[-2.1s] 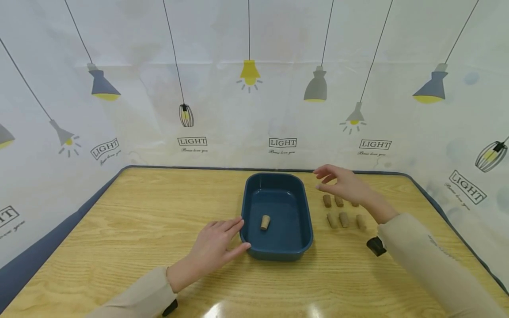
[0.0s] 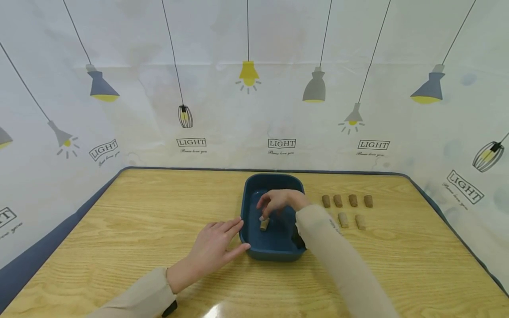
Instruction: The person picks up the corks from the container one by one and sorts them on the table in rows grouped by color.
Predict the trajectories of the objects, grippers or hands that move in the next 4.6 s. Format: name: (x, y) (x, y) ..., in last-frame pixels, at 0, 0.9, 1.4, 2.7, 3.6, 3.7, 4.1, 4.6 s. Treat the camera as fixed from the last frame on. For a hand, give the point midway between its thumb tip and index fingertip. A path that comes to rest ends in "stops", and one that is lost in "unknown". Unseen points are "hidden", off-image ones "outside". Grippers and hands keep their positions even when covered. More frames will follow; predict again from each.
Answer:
light tan cork: (264, 223) (264, 223) (263, 214) (291, 198) (345, 202) (350, 203) (372, 207) (379, 218)
right hand: (260, 211) (261, 218) (261, 211) (288, 196) (336, 199) (343, 200) (363, 203) (371, 212)

